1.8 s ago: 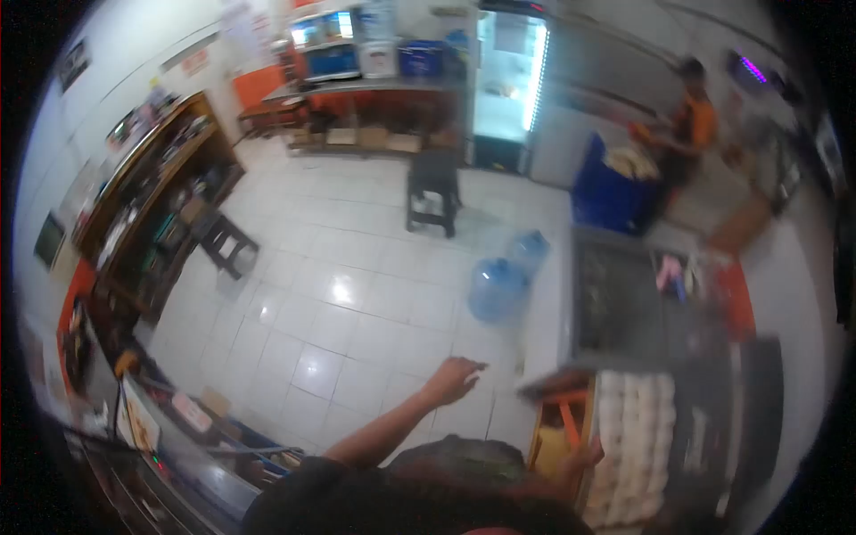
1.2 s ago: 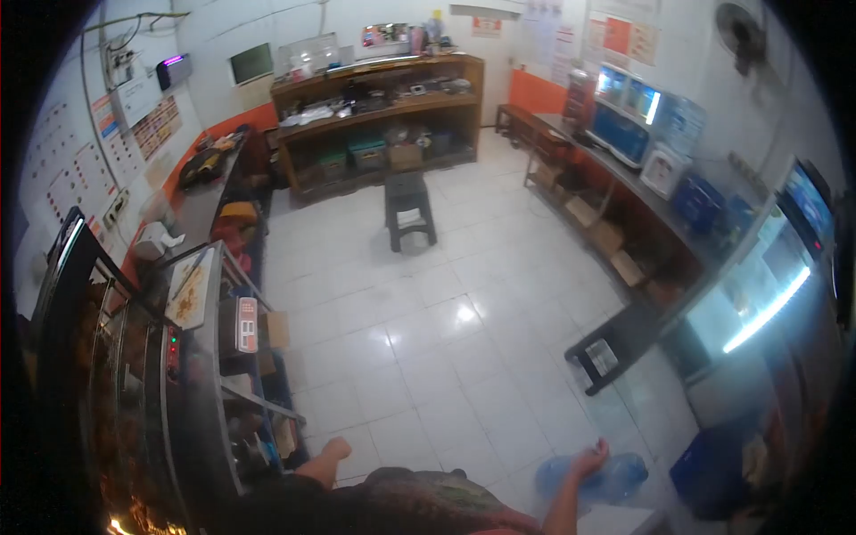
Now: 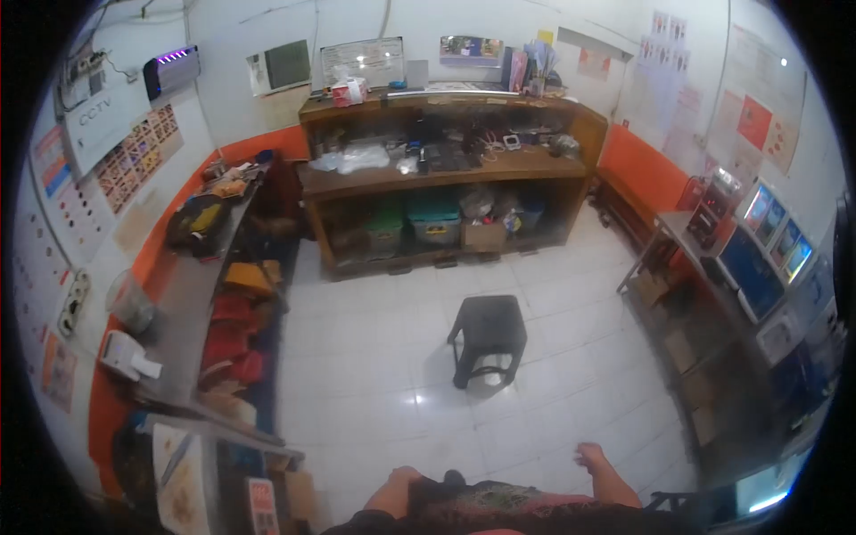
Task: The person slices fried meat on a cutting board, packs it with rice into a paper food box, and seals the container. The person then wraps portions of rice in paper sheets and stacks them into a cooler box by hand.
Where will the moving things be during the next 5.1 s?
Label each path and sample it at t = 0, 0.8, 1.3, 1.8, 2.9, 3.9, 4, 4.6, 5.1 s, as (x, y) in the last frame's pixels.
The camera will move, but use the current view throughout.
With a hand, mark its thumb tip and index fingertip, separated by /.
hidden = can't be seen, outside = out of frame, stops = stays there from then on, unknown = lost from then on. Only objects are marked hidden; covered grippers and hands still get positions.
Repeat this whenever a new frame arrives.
left hand: (423, 478)/(416, 480) (407, 343)/(407, 348) (405, 259)/(405, 263) (422, 227)/(421, 232) (391, 170)/(388, 180) (392, 164)/(389, 174) (392, 164)/(388, 175) (389, 169)/(386, 178) (386, 181)/(376, 189)
right hand: (577, 451)/(576, 449) (521, 309)/(520, 314) (481, 190)/(482, 194) (469, 169)/(470, 171) (459, 154)/(457, 153) (469, 157)/(472, 152) (468, 154)/(472, 150) (420, 140)/(421, 135) (416, 138)/(418, 137)

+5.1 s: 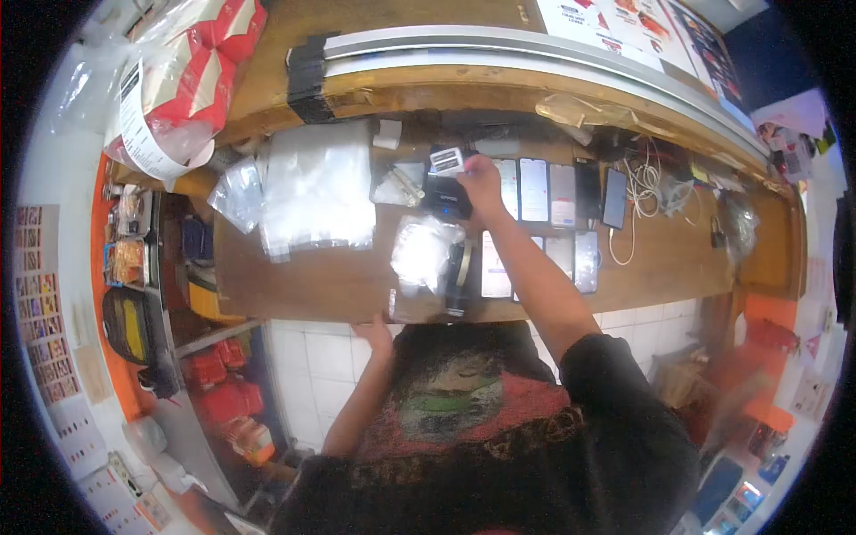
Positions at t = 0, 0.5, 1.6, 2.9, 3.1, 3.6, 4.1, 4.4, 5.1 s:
white printed receipt: (445, 162) (457, 153) (457, 150) (426, 115) (437, 113) (435, 82) (441, 85) (434, 83) (434, 83)
left hand: (365, 309)/(345, 319) (321, 299)/(292, 289) (319, 300)/(297, 289) (401, 74)/(391, 37) (422, 92)/(424, 63) (426, 91)/(425, 57) (434, 97)/(435, 59) (426, 113)/(416, 62) (312, 281)/(296, 267)
right hand: (459, 176)/(466, 168) (462, 150)/(465, 145) (469, 144)/(473, 142) (414, 171)/(416, 155) (424, 177)/(427, 160) (546, 252)/(549, 247) (522, 270)/(534, 261) (469, 205)/(484, 181) (464, 171)/(474, 167)

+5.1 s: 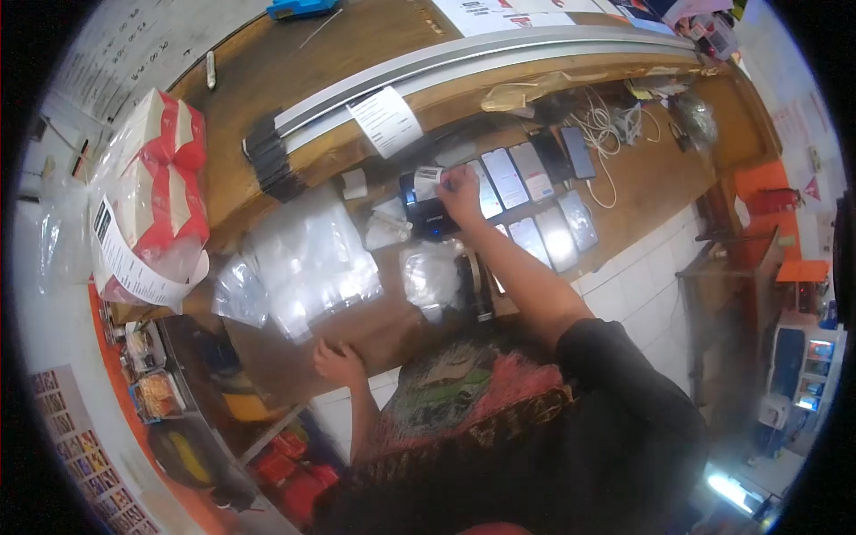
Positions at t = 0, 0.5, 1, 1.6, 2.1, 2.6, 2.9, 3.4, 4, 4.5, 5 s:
white printed receipt: (428, 182) (426, 183) (394, 245) (623, 470) outside outside outside outside outside hidden hidden
left hand: (342, 345)/(322, 339) (343, 346)/(321, 340) (346, 343)/(329, 338) (585, 394)/(597, 381) (558, 499)/(568, 493) (550, 486)/(557, 478) (567, 488)/(573, 483) outside unknown
right hand: (437, 188)/(444, 181) (438, 181)/(445, 177) (406, 273)/(412, 263) (610, 463)/(612, 460) outside outside outside outside outside unknown

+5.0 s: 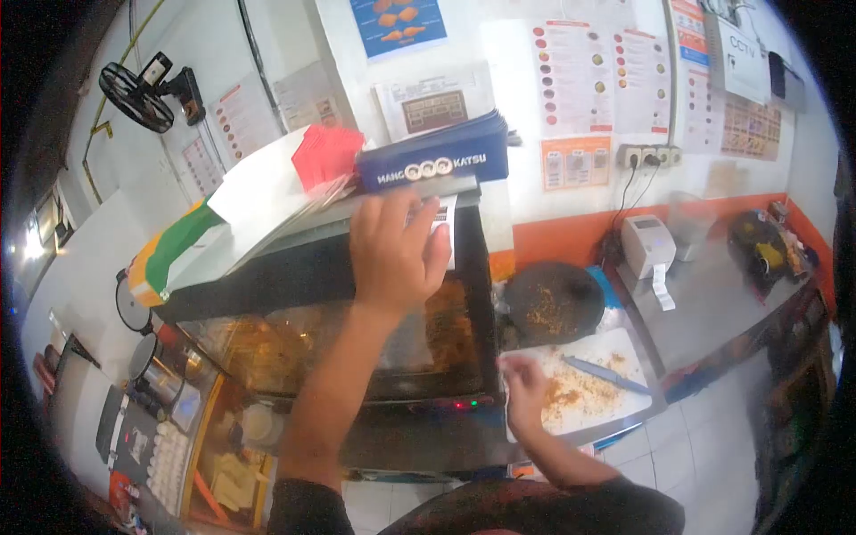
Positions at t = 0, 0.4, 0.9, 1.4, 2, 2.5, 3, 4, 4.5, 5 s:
blue paper food box with white interior: hidden hidden (473, 133) (452, 121) (670, 349) (558, 442) (527, 445) (543, 439) (556, 406) (555, 412)
left hand: (439, 228)/(435, 201) (491, 103)/(475, 103) (494, 114)/(484, 128) (477, 57)/(452, 57) (631, 425)/(626, 415) (534, 445)/(543, 451) (524, 451)/(534, 452) (560, 426)/(563, 422) (565, 378)/(575, 372) (573, 374)/(578, 367)
right hand: (510, 367)/(510, 364) (534, 417)/(534, 405) (566, 423)/(568, 414) (588, 424)/(592, 415) (612, 420)/(616, 416) (571, 428)/(581, 412) (537, 451)/(535, 441) (572, 448)/(582, 416) (550, 451)/(582, 429) (590, 417)/(599, 414)

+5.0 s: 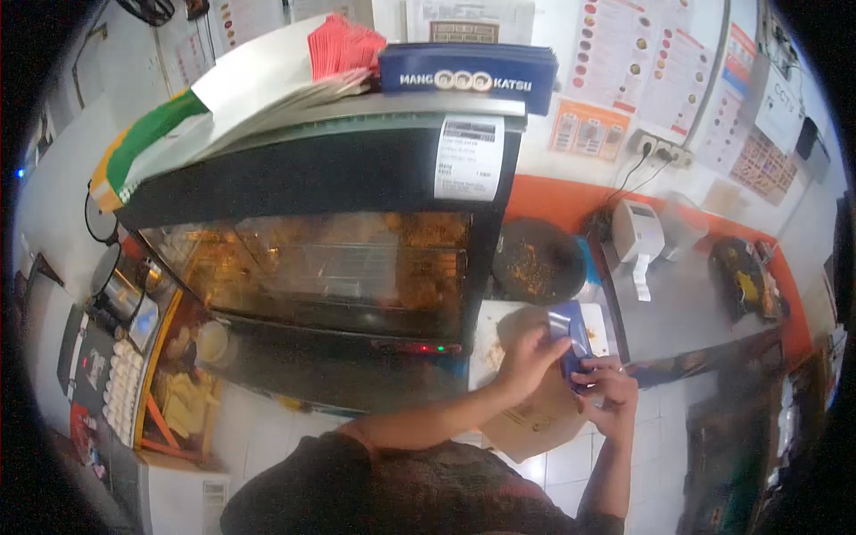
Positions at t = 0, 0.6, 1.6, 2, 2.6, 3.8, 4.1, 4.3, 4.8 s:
blue paper food box with white interior: (546, 381) (491, 388) (374, 370) stops
sliding glass door of food warmer: (388, 272) (388, 272) (388, 272) (388, 272) (388, 272) (388, 272) (388, 272) (388, 272) (362, 289)
left hand: (567, 343)/(570, 336) (469, 372)/(491, 351) (383, 392)/(379, 388) (507, 323)/(522, 329) (502, 367)/(500, 355) (479, 405)/(481, 401) (467, 405)/(465, 400) (460, 419)/(460, 413) (367, 305)/(385, 285)
right hand: (577, 393)/(586, 391) (512, 388)/(515, 363) (492, 251)/(490, 247) (565, 349)/(561, 347) (516, 365)/(521, 363) (555, 354)/(520, 315) (514, 335)/(476, 309) (514, 339)/(496, 306) (452, 319)/(471, 296)

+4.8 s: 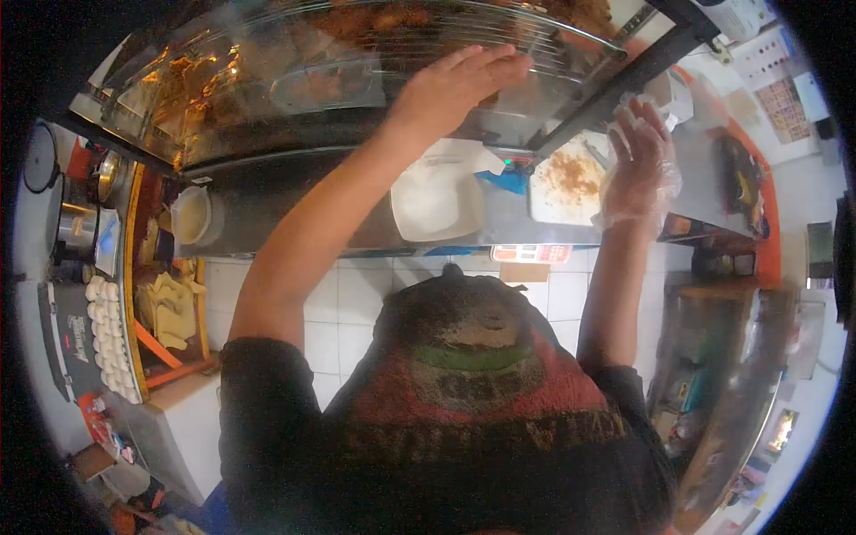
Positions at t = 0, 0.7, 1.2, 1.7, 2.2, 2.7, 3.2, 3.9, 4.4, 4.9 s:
sliding glass door of food warmer: (468, 74) (276, 100) (266, 87) (258, 75) (316, 80) (503, 64) hidden hidden hidden hidden
breaded fried meat cutlet: hidden hidden hidden outside (567, 96) (594, 180) (591, 165) stops
blue-grey kitchen knife: (629, 186) (629, 186) (629, 186) (629, 186) (629, 186) (629, 186) (611, 175) (590, 162) (587, 167) (593, 169)
left hand: (472, 95)/(518, 68) (363, 124)/(344, 73) (371, 127)/(352, 76) (378, 129)/(363, 75) (411, 121)/(405, 73) (530, 138)/(537, 87) (587, 146)/(594, 116) (587, 167)/(586, 140) (578, 147)/(589, 136) (575, 153)/(584, 140)
right hand: (648, 126)/(645, 105) outside outside outside (608, 120)/(606, 121) (608, 197)/(608, 195) (633, 202)/(639, 199) (612, 188)/(609, 193) (607, 190)/(604, 194) (613, 187)/(610, 199)

